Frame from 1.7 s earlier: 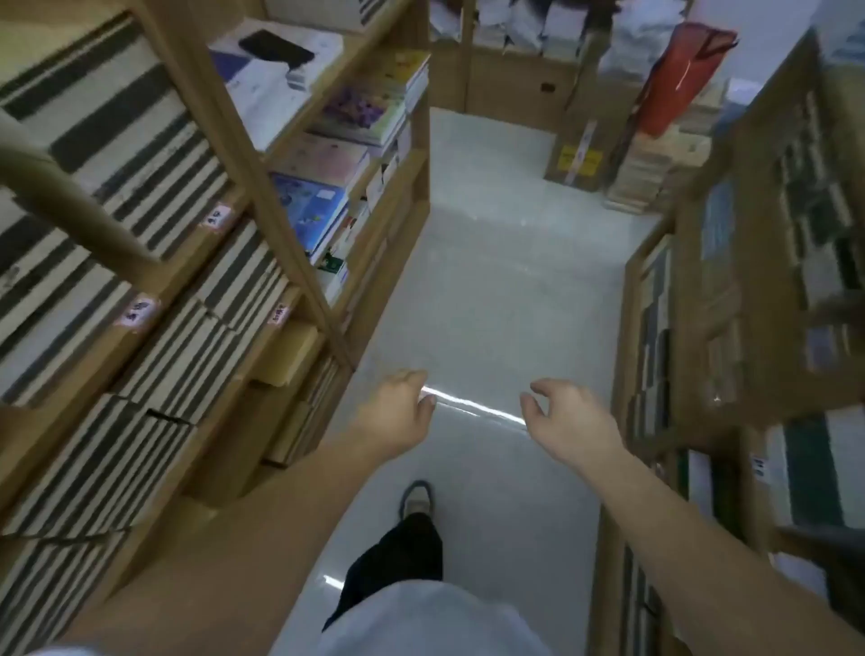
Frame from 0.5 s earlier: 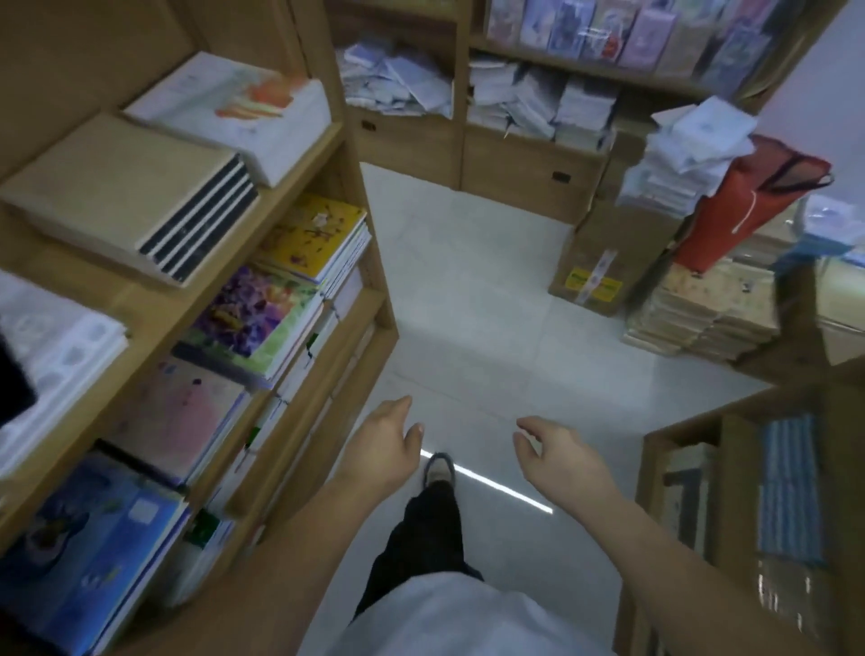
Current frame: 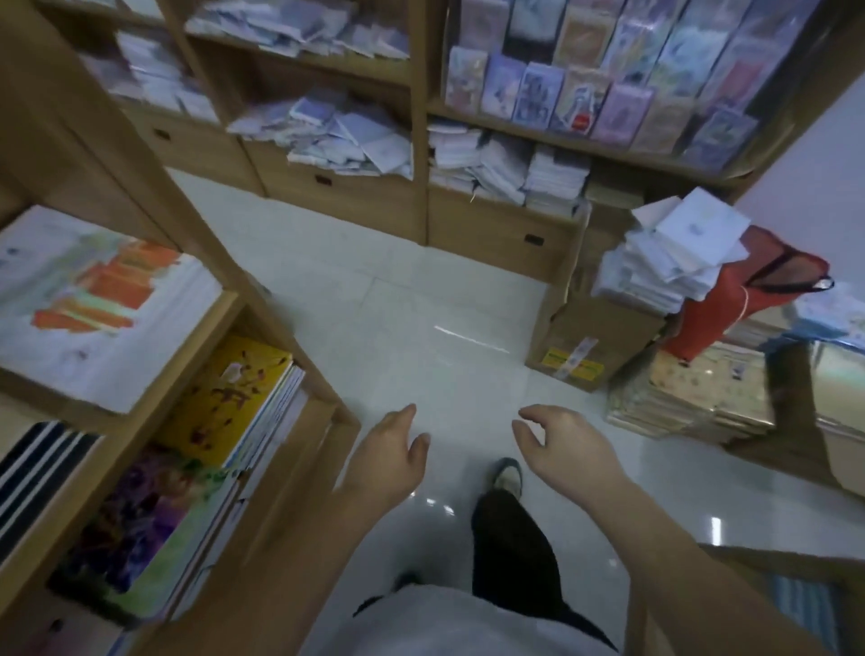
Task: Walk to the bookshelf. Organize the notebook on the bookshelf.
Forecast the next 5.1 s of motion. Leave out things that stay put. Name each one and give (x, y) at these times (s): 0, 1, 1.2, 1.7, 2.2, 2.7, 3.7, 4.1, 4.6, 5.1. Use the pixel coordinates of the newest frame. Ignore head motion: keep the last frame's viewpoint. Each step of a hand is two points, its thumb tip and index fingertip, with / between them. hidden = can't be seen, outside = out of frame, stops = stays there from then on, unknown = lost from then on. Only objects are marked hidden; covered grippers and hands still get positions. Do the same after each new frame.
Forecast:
left hand: (424, 434)/(411, 404) (322, 167)/(311, 173) (296, 146)/(287, 155) (252, 72)/(240, 82) (234, 50)/(229, 55) (257, 45)/(262, 47) (289, 139)/(291, 145) (285, 148)/(288, 148) (290, 87)/(301, 76) (322, 41)/(330, 31)
right hand: (518, 424)/(517, 411) (373, 122)/(375, 132) (338, 94)/(348, 117) (291, 56)/(303, 64) (283, 42)/(289, 47) (289, 35)/(289, 42) (308, 145)/(311, 153) (296, 141)/(302, 150) (302, 77)/(309, 84) (346, 33)/(364, 23)

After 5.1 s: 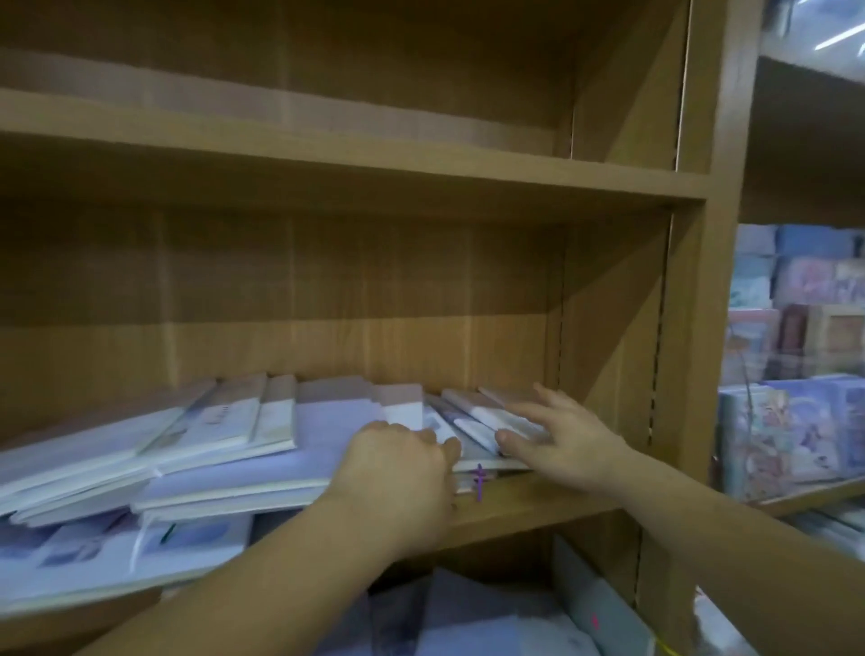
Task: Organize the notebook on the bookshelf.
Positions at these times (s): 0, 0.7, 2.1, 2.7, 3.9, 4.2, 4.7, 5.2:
bunch of blue notebooks with cityscape cover: (503, 414) (529, 426) (516, 455) outside outside outside outside (595, 456)
left hand: (455, 470)/(455, 440) (460, 460)/(440, 458) (533, 482)/(482, 432) outside/(418, 592) outside outside outside (567, 447)/(552, 435)
right hand: (496, 430)/(502, 402) (542, 445)/(542, 411) (569, 469)/(579, 469) outside/(562, 618) outside/(532, 641) outside outside/(607, 634) (642, 534)/(624, 436)

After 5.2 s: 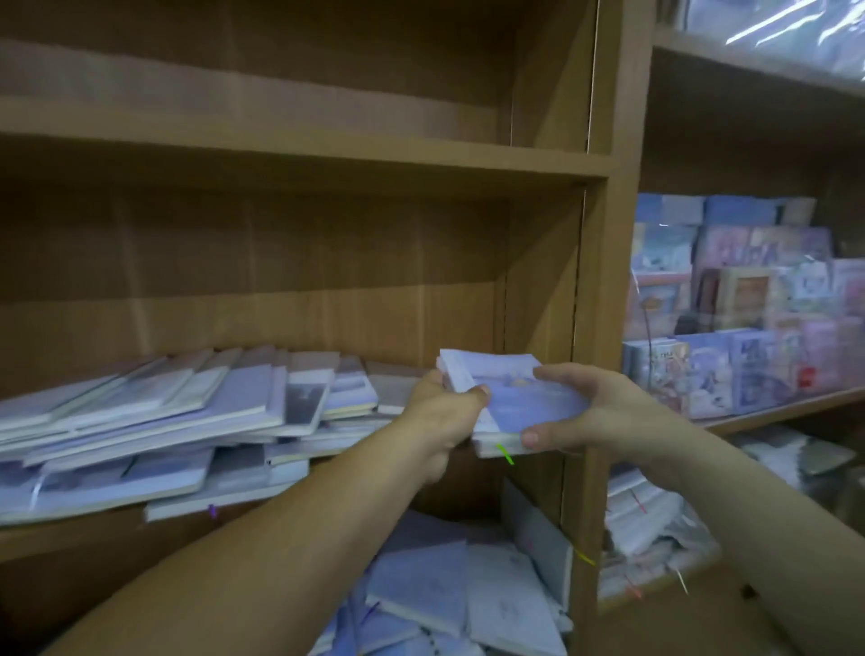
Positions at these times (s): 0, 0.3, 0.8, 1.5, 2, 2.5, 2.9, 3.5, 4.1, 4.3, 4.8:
bunch of blue notebooks with cityscape cover: (511, 396) (522, 390) (518, 386) (486, 373) (498, 377) (497, 376) (487, 397) stops
pale grey notebook: (395, 385) (395, 385) (395, 385) (410, 385) (407, 379) (421, 325) (456, 405) (480, 363) (495, 374) (504, 374) (500, 367)
left hand: (486, 389)/(477, 381) (500, 365)/(490, 380) (418, 417)/(413, 422) (399, 420)/(401, 417) (454, 406)/(449, 396) (390, 336)/(398, 319) (444, 439)/(460, 415) (437, 433)/(448, 426) (492, 379)/(483, 412) (458, 430)/(460, 434) (451, 452)/(455, 436)
right hand: (523, 444)/(528, 377) (538, 425)/(541, 388) (470, 423)/(459, 396) (464, 410)/(451, 372) (503, 401)/(513, 383) (487, 398)/(477, 379) (487, 418)/(477, 392) (512, 397)/(527, 352) (514, 408)/(511, 386) (498, 422)/(490, 380) (518, 411)/(518, 371)

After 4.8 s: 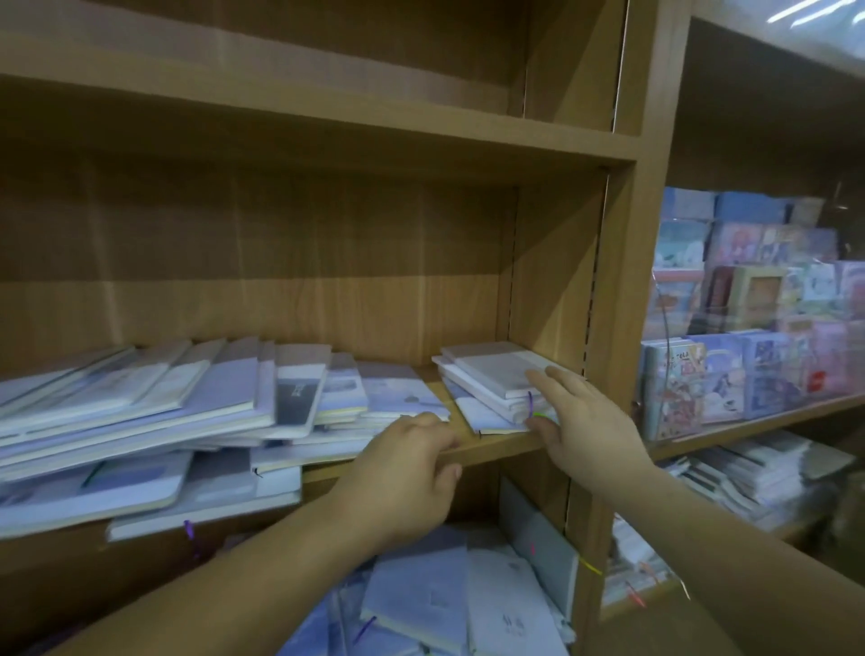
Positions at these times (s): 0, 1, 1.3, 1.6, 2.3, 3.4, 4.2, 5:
blue notebook with white cloud cover: (399, 391) (399, 391) (399, 391) (399, 391) (399, 391) (389, 388) (396, 451) (502, 364)
left hand: (460, 461)/(464, 443) (493, 479)/(518, 436) (305, 448)/(329, 409) (145, 441)/(182, 383) (325, 434)/(311, 410) (332, 446)/(322, 411) (387, 465)/(403, 475) (374, 424)/(376, 425)
right hand: (529, 415)/(530, 371) (519, 446)/(514, 416) (404, 427)/(389, 401) (216, 441)/(234, 380) (392, 414)/(386, 391) (353, 450)/(373, 398) (416, 498)/(414, 490) (561, 369)/(565, 328)

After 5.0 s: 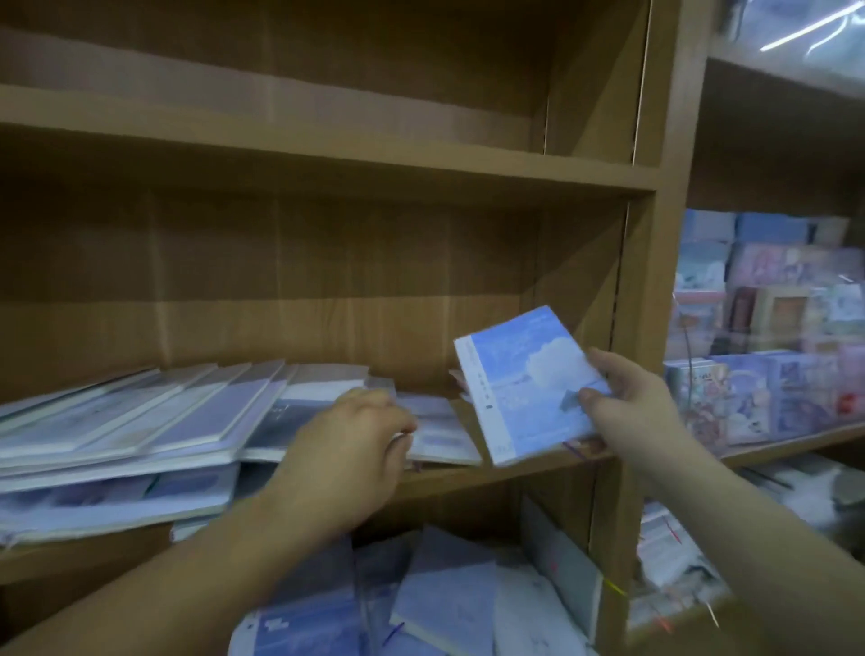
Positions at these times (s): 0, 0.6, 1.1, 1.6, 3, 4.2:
bunch of pale blue picture notebooks: (432, 430) (435, 427) (428, 401) (476, 426) (515, 537) (542, 367)
left hand: (411, 438)/(412, 439) (406, 446)/(386, 426) (388, 427)/(401, 412) (450, 497)/(491, 442) (473, 550)/(415, 474) (525, 365)/(508, 342)
right hand: (586, 388)/(589, 349) (495, 414)/(486, 385) (507, 394)/(499, 416) (550, 360)/(510, 392) (563, 530)/(619, 452) (565, 416)/(580, 355)

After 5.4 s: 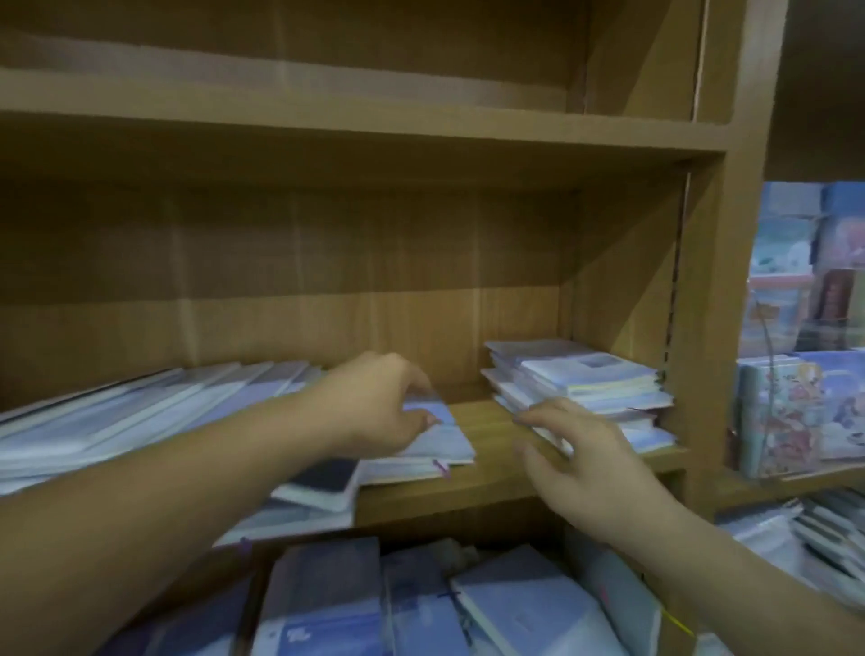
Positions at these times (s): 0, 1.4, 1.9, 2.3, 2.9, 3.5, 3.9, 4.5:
bunch of blue notebooks with snowy house cover: (426, 440) (399, 430) (427, 500) (424, 536) (468, 646) (547, 422) (574, 306) (564, 354)
navy and white notebook: (322, 476) (318, 402) (331, 425) stops
left hand: (439, 413)/(429, 384) (282, 419)/(252, 435) (335, 504)/(318, 505) (419, 573)/(311, 478) outside/(363, 582) (483, 445)/(448, 360) (538, 301)/(537, 306) (567, 380)/(551, 361)
right hand: (519, 442)/(512, 423) (380, 473)/(410, 463) (434, 565)/(447, 521) (485, 559)/(474, 508) outside/(542, 576) (591, 470)/(642, 385) (594, 341)/(613, 300) (592, 394)/(599, 355)

